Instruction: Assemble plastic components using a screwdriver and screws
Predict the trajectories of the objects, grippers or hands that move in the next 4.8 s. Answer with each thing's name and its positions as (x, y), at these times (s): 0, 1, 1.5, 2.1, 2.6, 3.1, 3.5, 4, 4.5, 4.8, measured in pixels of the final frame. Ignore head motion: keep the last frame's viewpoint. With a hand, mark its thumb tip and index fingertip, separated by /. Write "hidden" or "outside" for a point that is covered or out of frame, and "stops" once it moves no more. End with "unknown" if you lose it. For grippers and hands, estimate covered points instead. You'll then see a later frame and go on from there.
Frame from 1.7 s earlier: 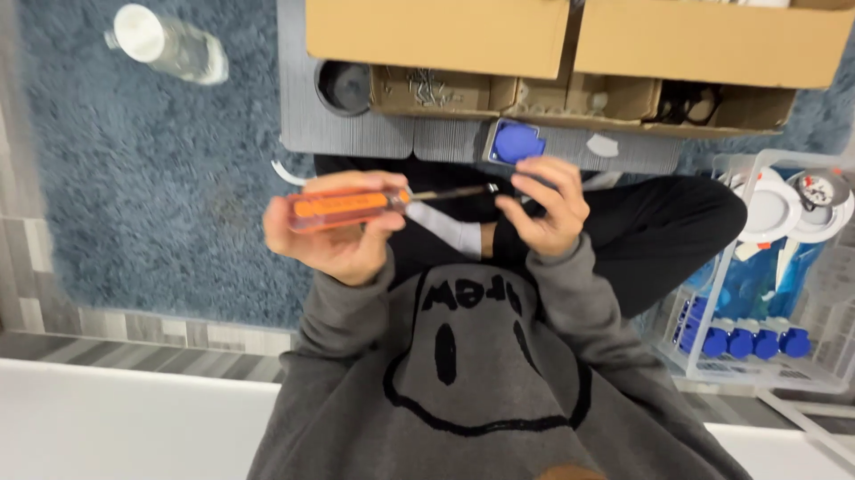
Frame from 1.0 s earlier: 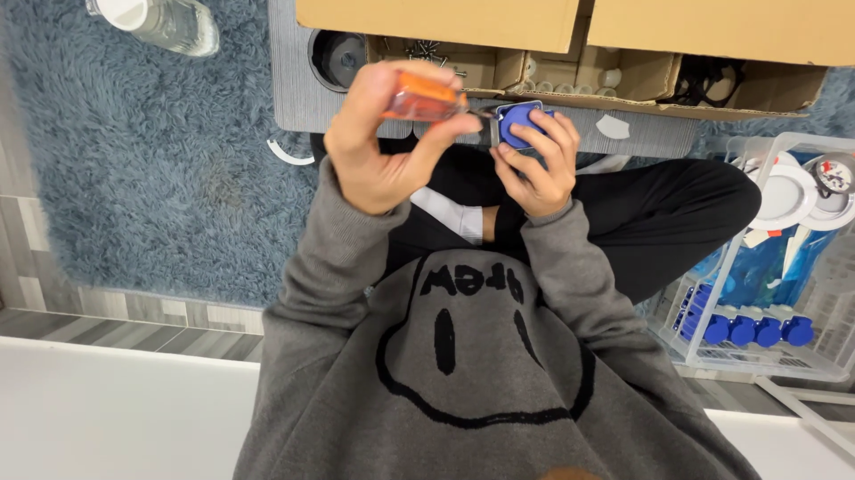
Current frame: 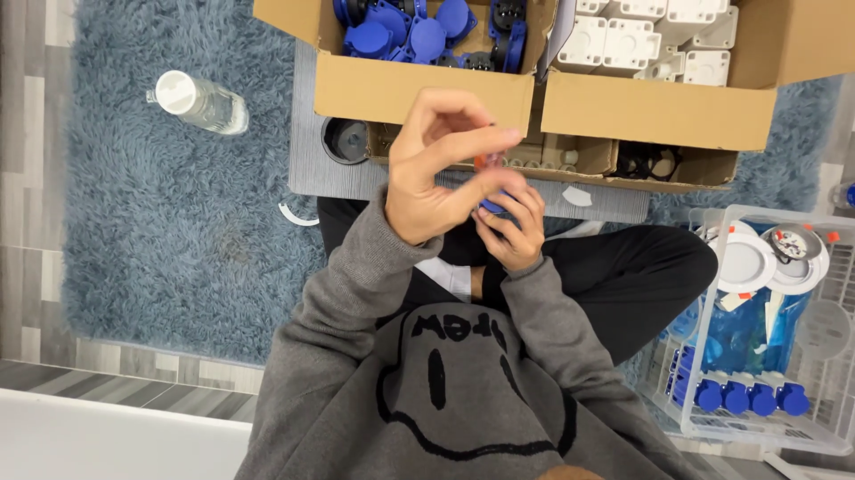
left hand: (517, 168)/(516, 127) (483, 146)/(517, 111) (486, 149)/(519, 111) (512, 167)/(515, 119) (504, 159)/(523, 117) (487, 152)/(521, 115) (494, 161)/(517, 119) (490, 159)/(524, 125) (493, 160)/(526, 124) (504, 166)/(521, 123)

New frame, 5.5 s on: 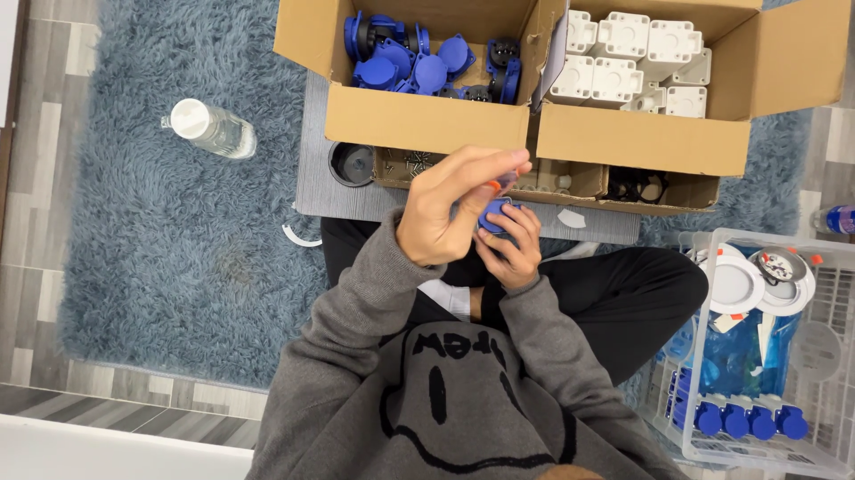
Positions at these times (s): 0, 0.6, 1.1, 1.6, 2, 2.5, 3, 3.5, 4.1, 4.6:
left hand: (498, 184)/(531, 155) (520, 202)/(521, 156) (511, 193)/(521, 154) (499, 184)/(527, 154) (507, 187)/(520, 151) (500, 186)/(525, 156) (497, 186)/(526, 154) (496, 183)/(524, 153) (499, 183)/(524, 151) (506, 193)/(516, 154)

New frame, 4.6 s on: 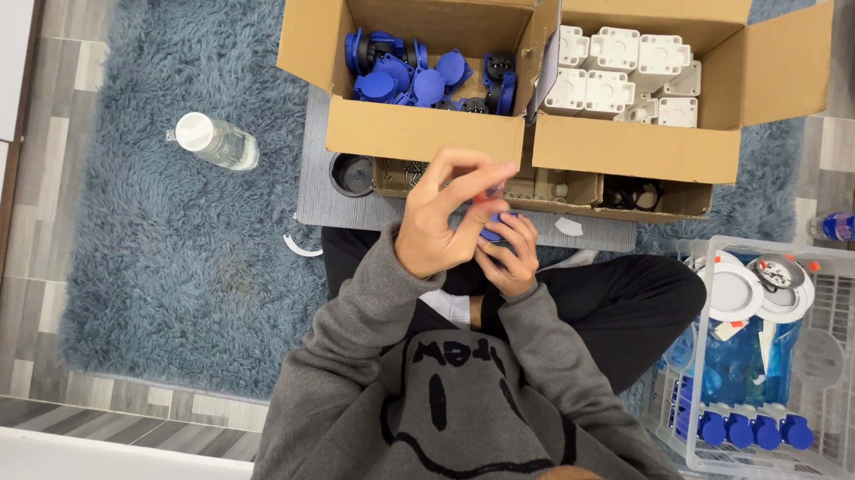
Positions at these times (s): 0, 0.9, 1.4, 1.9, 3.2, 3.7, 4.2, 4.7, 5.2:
left hand: (501, 201)/(510, 164) (501, 199)/(516, 164) (492, 199)/(516, 172) (489, 197)/(514, 166) (484, 198)/(508, 170) (486, 202)/(513, 179) (492, 208)/(509, 177) (485, 201)/(514, 176) (485, 201)/(514, 172)

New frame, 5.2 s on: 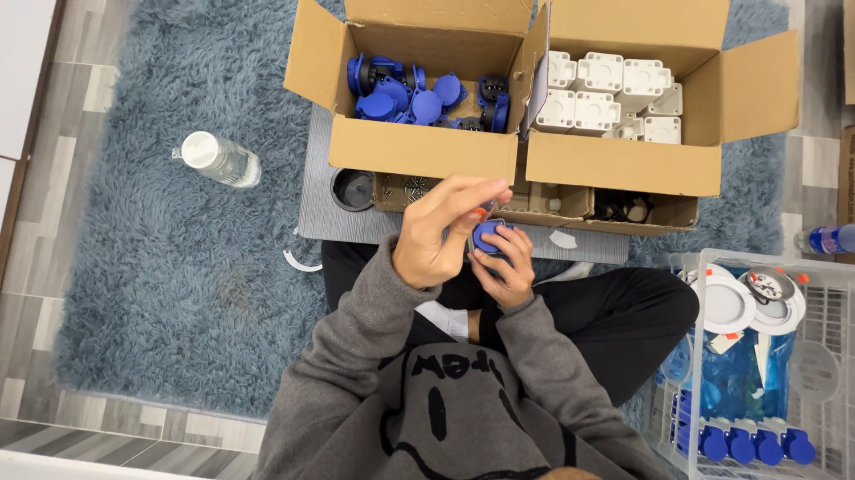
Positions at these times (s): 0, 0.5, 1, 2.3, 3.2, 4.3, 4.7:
orange-handled screwdriver: (485, 209) (489, 207) (484, 208) (488, 213) (491, 207) (498, 220) (498, 221)

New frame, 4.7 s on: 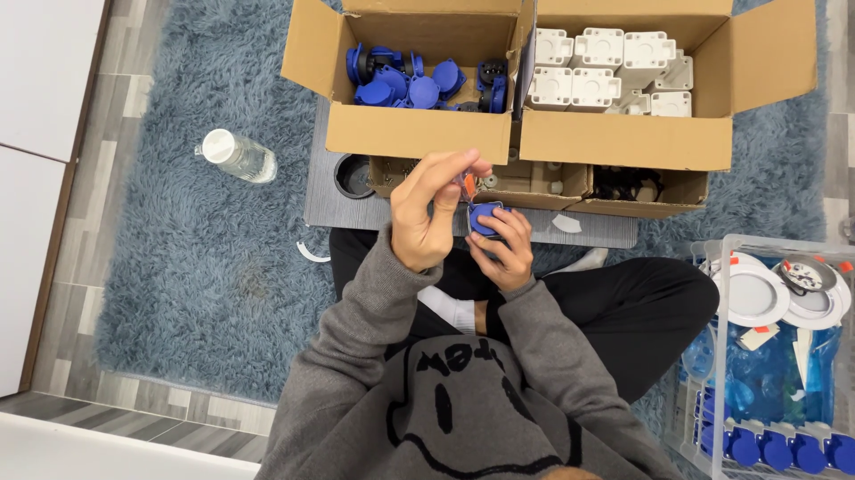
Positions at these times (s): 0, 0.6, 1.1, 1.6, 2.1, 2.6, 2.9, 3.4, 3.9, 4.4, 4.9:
left hand: (456, 185)/(478, 153) (464, 189)/(478, 150) (452, 184)/(470, 147) (471, 186)/(474, 153) (472, 189)/(465, 150) (463, 189)/(464, 152) (457, 188)/(469, 155) (464, 189)/(466, 151) (480, 191)/(469, 154) (490, 206)/(469, 156) (468, 200)/(465, 152)

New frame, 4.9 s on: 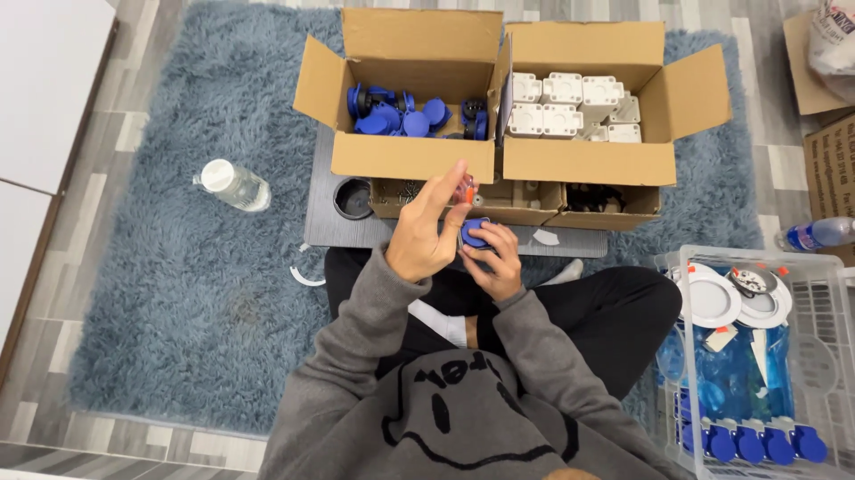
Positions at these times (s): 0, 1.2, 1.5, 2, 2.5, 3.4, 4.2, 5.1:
orange-handled screwdriver: (466, 192) (472, 288) (481, 308) (479, 280) (478, 254) stops
white socket box with blue cap: (476, 233) (474, 232) (474, 232) (479, 236) (474, 286) (463, 282) (466, 283) (467, 288)
left hand: (466, 205)/(464, 163) (474, 293)/(491, 277) (476, 303)/(496, 300) (470, 276)/(472, 266) (449, 278)/(469, 258) (467, 298)/(463, 255) (465, 288)/(463, 252) (462, 291)/(467, 268)
right hand: (460, 251)/(464, 249) (466, 255)/(478, 233) (462, 252)/(489, 219) (466, 253)/(495, 222) (464, 306)/(488, 264) (464, 308)/(484, 259) (469, 310)/(483, 264) (467, 309)/(478, 265)

